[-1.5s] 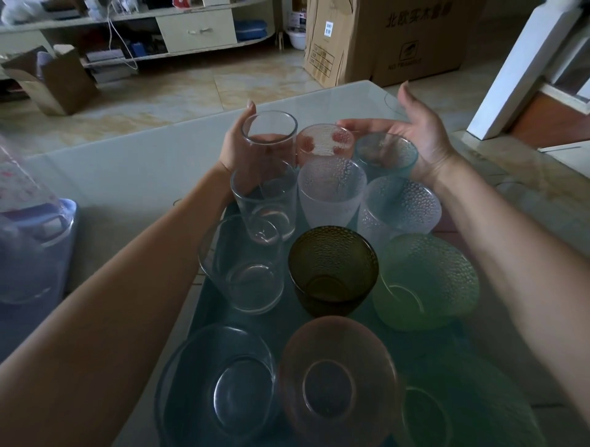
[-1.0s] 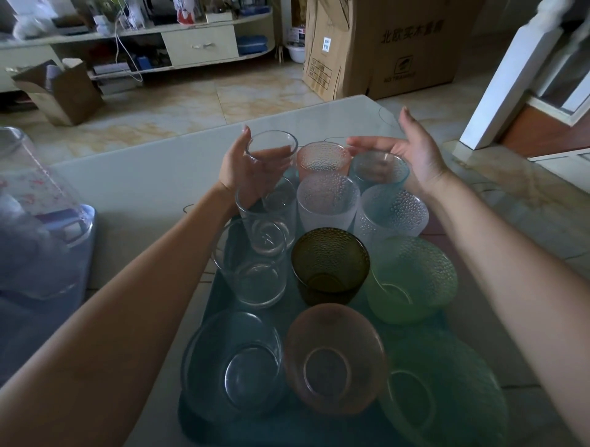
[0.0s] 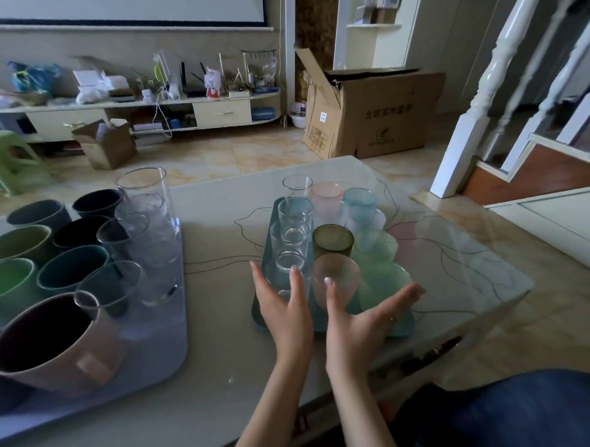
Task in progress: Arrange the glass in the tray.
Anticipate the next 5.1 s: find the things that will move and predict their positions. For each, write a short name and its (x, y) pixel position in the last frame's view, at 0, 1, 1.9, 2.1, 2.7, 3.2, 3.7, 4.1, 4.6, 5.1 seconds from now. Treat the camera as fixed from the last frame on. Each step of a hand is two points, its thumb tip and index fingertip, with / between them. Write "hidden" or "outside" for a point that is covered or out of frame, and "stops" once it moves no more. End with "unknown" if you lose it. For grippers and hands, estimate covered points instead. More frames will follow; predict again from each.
green textured glass: (383, 284) (377, 271) (381, 283) (381, 283) (383, 285) stops
left hand: (294, 265)/(253, 257) (284, 271)/(261, 250) (325, 287)/(316, 280) (326, 288)/(316, 284) (299, 279)/(295, 254) (299, 286)/(269, 244) (296, 290)/(264, 250) (292, 280)/(269, 244) (278, 238)/(273, 232) (281, 233)/(286, 230)
right hand: (324, 277)/(412, 284) (349, 258)/(358, 244) (395, 264)/(392, 256) (394, 265)/(391, 257) (378, 249)/(379, 246) (354, 279)/(343, 272) (351, 280)/(340, 260) (360, 258)/(351, 243) (387, 256)/(398, 267) (385, 233)/(385, 240)

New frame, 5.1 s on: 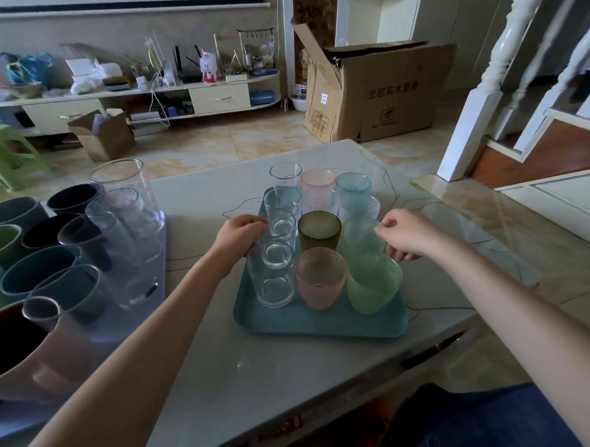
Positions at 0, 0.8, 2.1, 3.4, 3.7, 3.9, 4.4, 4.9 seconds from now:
left hand: (265, 226)/(271, 223) (259, 230)/(270, 227) (274, 197)/(273, 205) (270, 180)/(267, 182) (266, 193)/(259, 191) (266, 196)/(266, 200) stops
right hand: (377, 225)/(378, 232) (326, 233)/(323, 233) (380, 210)/(363, 213) (371, 195)/(353, 195) (335, 196)/(321, 198) (333, 202)/(316, 204) (321, 202)/(311, 203) (380, 185)/(381, 189)

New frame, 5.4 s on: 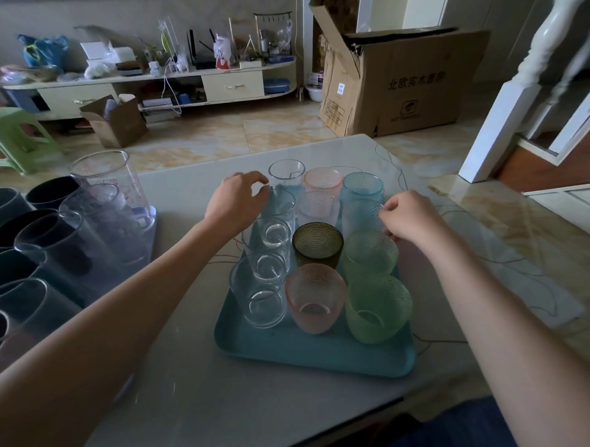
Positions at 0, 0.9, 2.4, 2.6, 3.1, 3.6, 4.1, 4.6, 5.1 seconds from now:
frosted white textured glass: (318, 206) (330, 210) (317, 208) (318, 207) stops
left hand: (266, 182)/(267, 180) (335, 212)/(339, 209) (267, 199)/(266, 195) (268, 200)/(270, 197) (280, 155)/(278, 160) (270, 170)/(275, 175) stops
right hand: (385, 211)/(382, 222) (391, 211)/(386, 220) (328, 210)/(320, 214) (326, 211)/(320, 214) (382, 174)/(383, 178) (379, 183)/(377, 193) (335, 178)/(322, 180) (332, 181)/(328, 184) (383, 179)/(379, 174)

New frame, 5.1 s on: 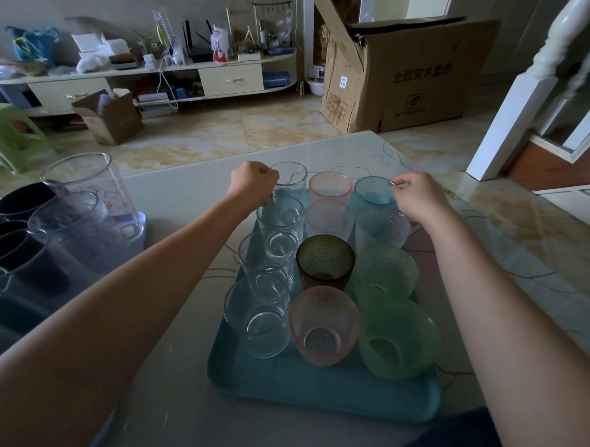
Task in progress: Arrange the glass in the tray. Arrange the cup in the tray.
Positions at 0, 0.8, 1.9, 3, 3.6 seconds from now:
teal tray: (324, 321) (324, 321) (328, 304) (334, 239) (340, 213)
clear glass tumbler: (258, 316) (258, 316) (258, 316) (295, 256) (296, 229)
clear glass tumbler: (267, 265) (267, 265) (267, 265) (285, 222) (287, 204)
clear glass tumbler: (281, 225) (281, 225) (281, 225) (280, 191) (258, 211)
clear glass tumbler: (289, 182) (289, 183) (285, 186) (274, 159) (276, 161)
pink textured glass: (324, 325) (324, 325) (324, 325) (347, 248) (348, 259)
dark olive textured glass: (325, 261) (325, 261) (325, 261) (329, 205) (331, 213)
frosted white textured glass: (329, 218) (329, 218) (329, 218) (321, 176) (306, 195)
pink textured glass: (330, 186) (330, 186) (330, 186) (309, 158) (310, 158)
green textured glass: (399, 337) (399, 337) (399, 337) (398, 243) (404, 258)
green textured glass: (386, 271) (386, 271) (386, 271) (376, 202) (380, 214)
frosted pale blue textured glass: (383, 226) (383, 226) (383, 226) (363, 174) (363, 186)
blue textured glass: (375, 192) (379, 193) (381, 201) (352, 153) (348, 163)
left hand: (270, 176)/(277, 181) (271, 175)/(277, 180) (232, 298)/(241, 267) (252, 265)/(248, 238) (208, 334)/(232, 299)
right hand: (396, 183)/(391, 178) (408, 190)/(396, 193) (423, 352)/(444, 376) (411, 244)/(410, 258) (450, 281)/(442, 298)

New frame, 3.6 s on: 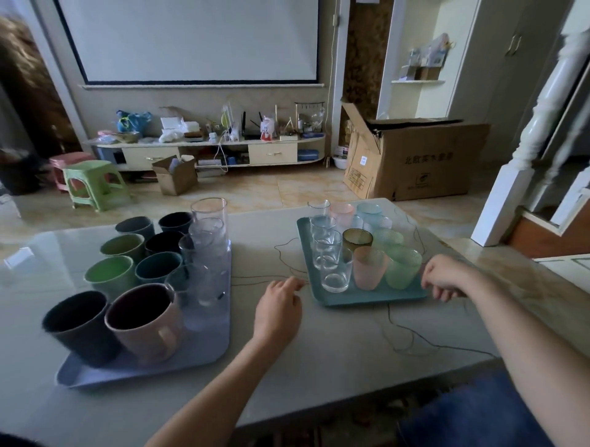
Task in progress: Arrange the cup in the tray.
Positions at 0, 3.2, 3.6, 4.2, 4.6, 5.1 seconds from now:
dark gray ribbed cup: (81, 327) hidden hidden (160, 309) (160, 309) (166, 307)
pink mug with handle: (146, 323) (146, 323) (146, 323) (146, 323) (146, 323) (215, 300)
light green cup: (112, 277) hidden hidden (172, 261) stops
olive green cup: (124, 247) hidden hidden (179, 236) stops
gray-blue cup: (136, 227) hidden hidden (181, 219) stops

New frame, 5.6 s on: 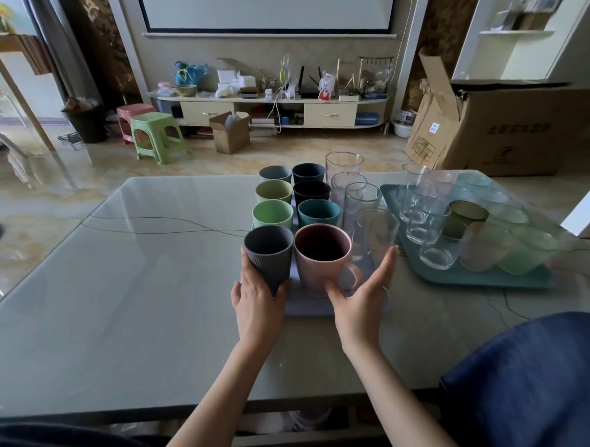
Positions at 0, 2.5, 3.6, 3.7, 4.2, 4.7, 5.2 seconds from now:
dark gray ribbed cup: (269, 256) (258, 280) (266, 260) (266, 261) (262, 263) stops
pink mug with handle: (323, 256) (327, 280) (314, 262) stops
left hand: (287, 280)/(242, 247) (253, 153)/(272, 168) (249, 242)/(256, 241) (242, 243)/(253, 244) (236, 251)/(245, 258) (236, 252)/(243, 260) (237, 251)/(240, 258)
right hand: (325, 280)/(390, 249) (359, 160)/(340, 175) (327, 257)/(326, 252) (328, 256)/(329, 257) (327, 258)/(328, 261) (327, 262)/(326, 262) (320, 266)/(322, 265)

